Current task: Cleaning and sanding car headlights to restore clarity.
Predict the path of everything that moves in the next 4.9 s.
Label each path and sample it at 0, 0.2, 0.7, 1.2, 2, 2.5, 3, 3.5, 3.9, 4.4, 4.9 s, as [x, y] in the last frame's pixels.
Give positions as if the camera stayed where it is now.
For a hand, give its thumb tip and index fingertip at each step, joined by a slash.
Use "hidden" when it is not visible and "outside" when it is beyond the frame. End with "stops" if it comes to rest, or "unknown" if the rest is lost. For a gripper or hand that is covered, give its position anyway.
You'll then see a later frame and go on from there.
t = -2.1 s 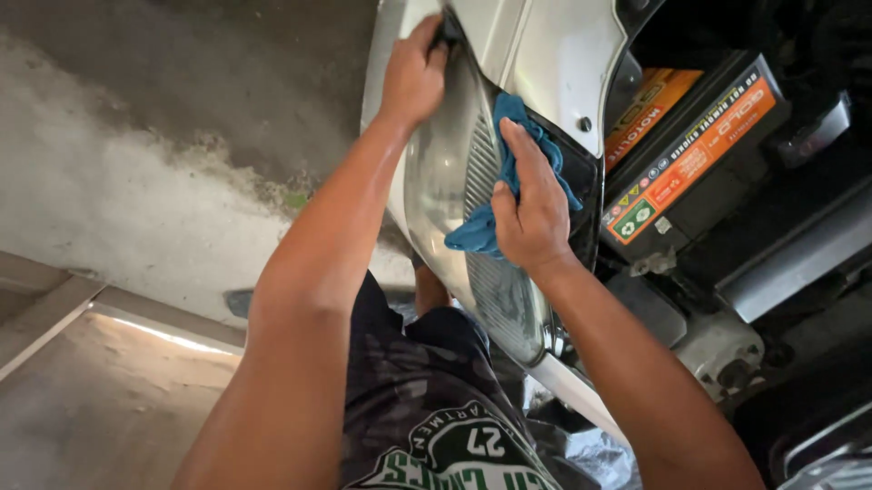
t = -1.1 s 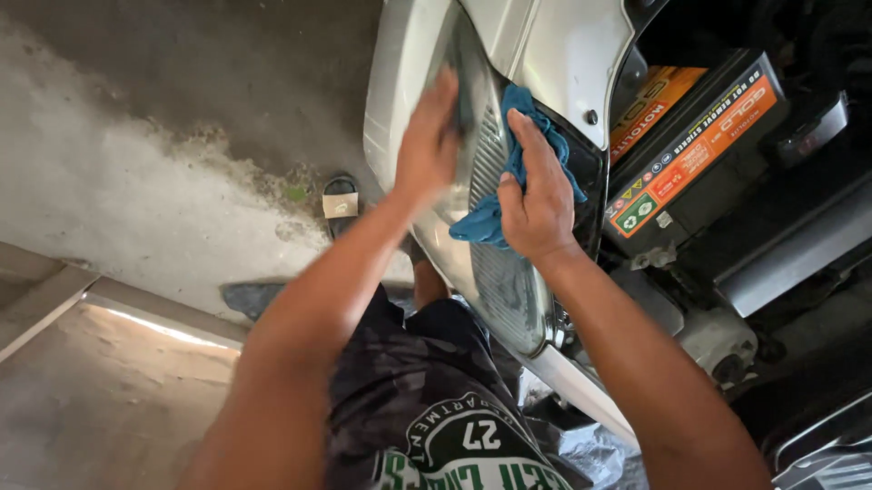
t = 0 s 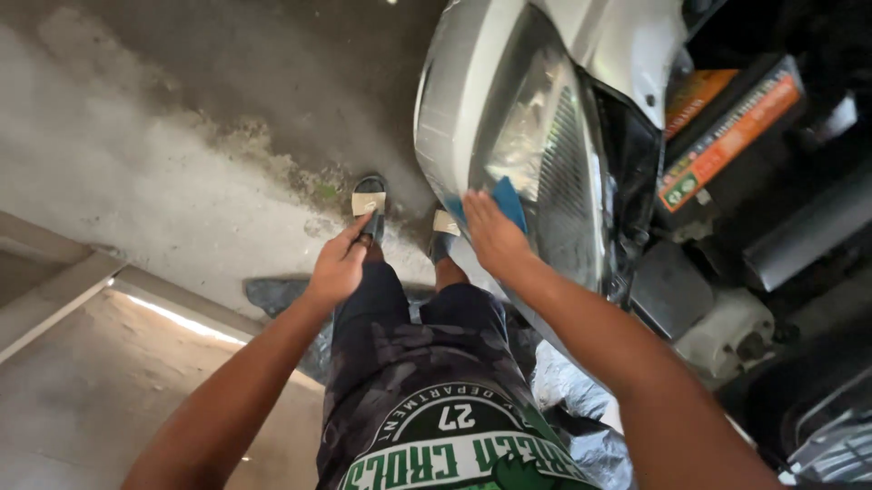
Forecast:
blue cloth: [501, 204] [489, 207] [534, 219] [569, 235] [469, 285] [456, 289] [385, 248] [250, 161] outside outside outside
dark folded sandpaper: [371, 226] [370, 229] [424, 276] [475, 349] [468, 425] [392, 406] [267, 377] [97, 263] outside outside hidden
left hand: [367, 242]/[370, 214] [365, 246]/[368, 219] [418, 289]/[425, 262] [466, 362]/[470, 335] [459, 423]/[485, 417] [386, 413]/[395, 400] [258, 389]/[275, 361] [96, 265]/[116, 237] outside outside unknown
right hand: [481, 228]/[473, 196] [500, 227]/[498, 180] [534, 292]/[512, 261] [614, 329]/[618, 305] [517, 392]/[505, 377] [486, 393]/[485, 363] [345, 405]/[347, 377] [128, 288]/[37, 233] unknown

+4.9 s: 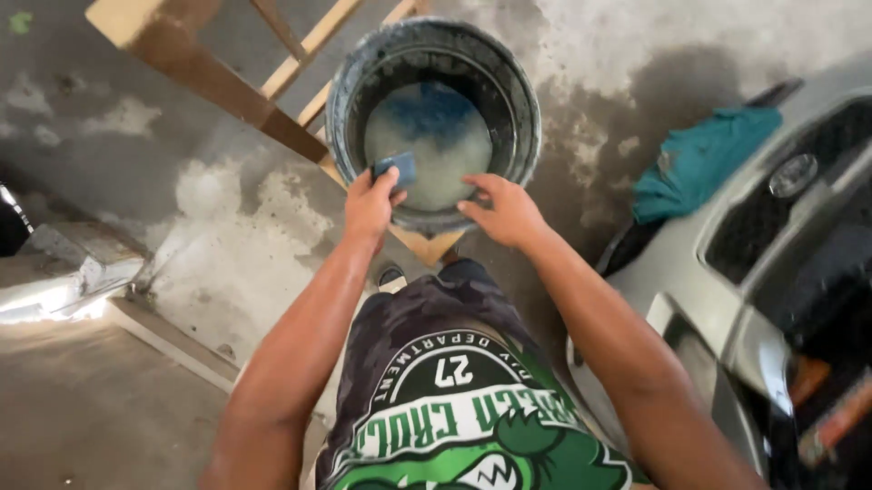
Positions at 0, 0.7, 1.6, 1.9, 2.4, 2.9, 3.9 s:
blue cloth: [433, 112] [430, 148] [466, 88] [483, 102] [465, 96] [440, 105] [477, 97]
dark folded sandpaper: [395, 170] [393, 170] [433, 121] [427, 124] [437, 137] [419, 141] [431, 108]
left hand: [394, 176]/[400, 169] [394, 170]/[392, 160] [438, 122]/[444, 138] [418, 126]/[429, 122] [435, 132]/[449, 136] [422, 125]/[440, 125] [420, 114]/[432, 111]
right hand: [465, 214]/[468, 186] [427, 181]/[432, 169] [462, 63]/[468, 74] [499, 82]/[484, 94] [467, 57]/[467, 93] [421, 79]/[440, 80] [503, 46]/[480, 68]

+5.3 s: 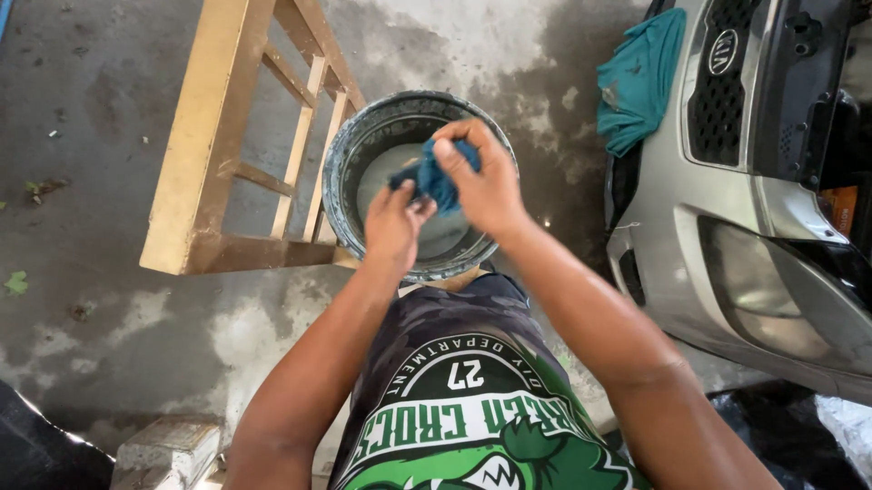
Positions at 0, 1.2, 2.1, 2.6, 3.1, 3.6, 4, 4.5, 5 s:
blue cloth: [444, 173] [740, 312] outside [761, 256] [788, 280] [808, 391] [860, 327] [773, 293] outside
dark folded sandpaper: [405, 180] [683, 288] [748, 270] [746, 225] [760, 236] [779, 260] [779, 255] [793, 249] outside
left hand: [405, 188]/[411, 180] [682, 290]/[687, 293] [750, 266]/[750, 263] [746, 222]/[744, 218] [760, 234]/[758, 229] [782, 256]/[777, 254] [781, 252]/[778, 249] [793, 242]/[792, 239] outside/[865, 284]
right hand: [440, 146]/[440, 142] [744, 324]/[762, 296] [871, 345]/outside [732, 267]/[751, 246] [758, 278]/[779, 267] [804, 401]/[810, 390] [869, 356]/outside [782, 295]/[784, 283] outside

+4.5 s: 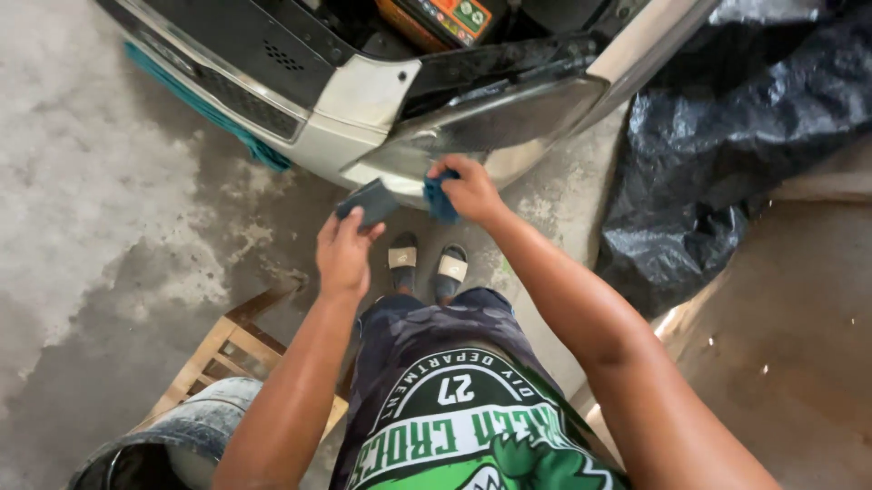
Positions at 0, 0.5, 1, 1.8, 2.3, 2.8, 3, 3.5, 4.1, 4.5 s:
blue cloth: [440, 195] [452, 200] [454, 165] [480, 131] [532, 110] [526, 106] [523, 95] [489, 90] [493, 88] [502, 90]
dark folded sandpaper: [368, 204] [432, 155] [528, 146] [511, 138] [575, 109] [590, 93] [525, 131] [511, 122] [493, 125] [511, 122]
left hand: [354, 212]/[359, 195] [416, 177]/[428, 170] [452, 187]/[441, 172] [464, 128]/[498, 120] [511, 111]/[539, 92] [513, 107]/[525, 90] [511, 98]/[523, 79] [476, 87]/[494, 71] [482, 95]/[513, 70] [487, 104]/[520, 75]
right hand: [447, 186]/[436, 174] [453, 157]/[469, 154] [539, 139]/[555, 147] [496, 135]/[515, 137] [565, 111]/[583, 106] [582, 96]/[594, 96] [511, 127]/[525, 119] [503, 130]/[516, 108] [498, 124]/[511, 118] [499, 129]/[517, 116]

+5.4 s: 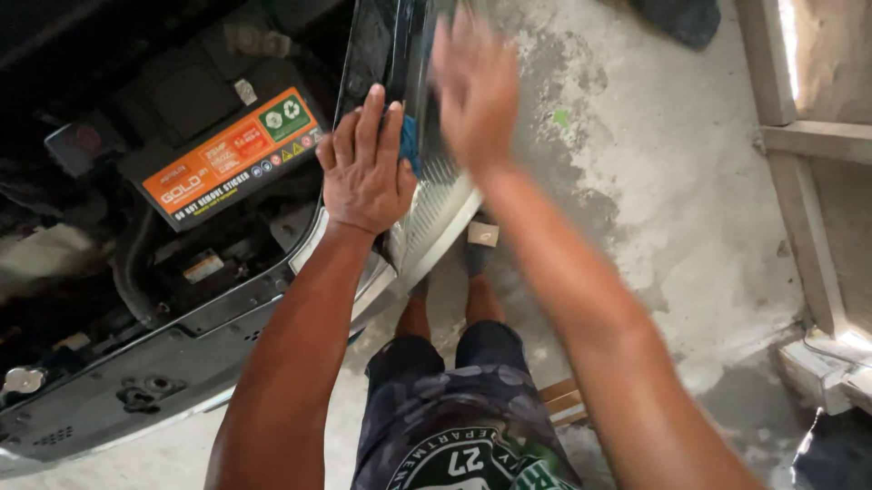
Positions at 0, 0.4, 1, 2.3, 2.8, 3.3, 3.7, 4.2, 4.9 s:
dark folded sandpaper: [450, 48] [487, 27] [495, 52] [446, 170] [447, 162] [443, 161] [445, 136] [484, 137] [466, 117]
right hand: [445, 63]/[438, 34] [472, 26]/[480, 17] [490, 39]/[495, 18] [451, 181]/[449, 160] [445, 180]/[440, 158] [450, 169]/[446, 144] [450, 144]/[439, 122] [476, 136]/[485, 118] [460, 116]/[461, 89]

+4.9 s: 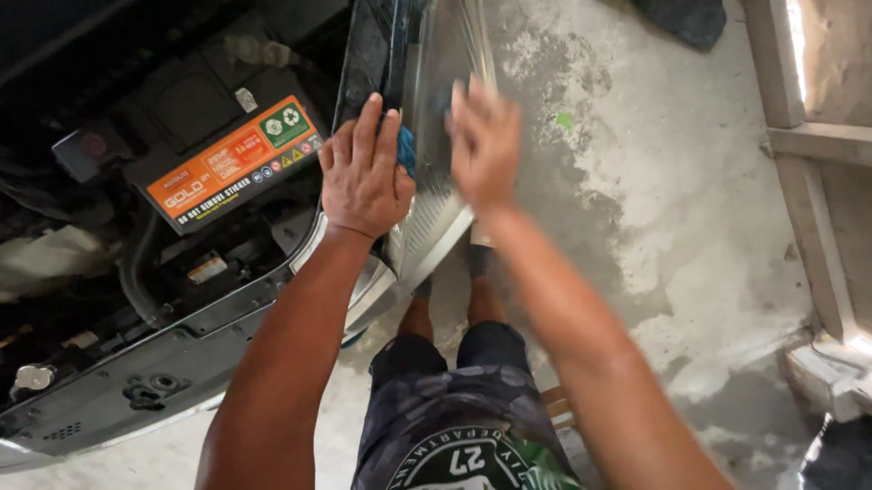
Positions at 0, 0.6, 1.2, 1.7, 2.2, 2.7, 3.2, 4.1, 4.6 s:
blue cloth: [406, 147] [407, 151] [403, 146] [403, 147] [404, 156] [403, 148] [431, 25] [427, 176] [377, 188]
dark folded sandpaper: [461, 120] [461, 29] [424, 27] [472, 28] [475, 28] [486, 46] [522, 207] [551, 217] [439, 176]
left hand: [401, 170]/[392, 109] [402, 170]/[392, 111] [401, 168]/[389, 109] [401, 169]/[392, 109] [401, 173]/[393, 114] [399, 160]/[391, 100] [480, 32]/[471, 10] [464, 222]/[490, 186] [375, 198]/[363, 157]
right hand: [455, 119]/[456, 93] [454, 38]/[454, 13] [436, 48]/[430, 14] [465, 31]/[464, 11] [469, 31]/[472, 0] [476, 27]/[479, 6] [527, 198]/[523, 183] [558, 207]/[551, 194] [435, 189]/[441, 170]

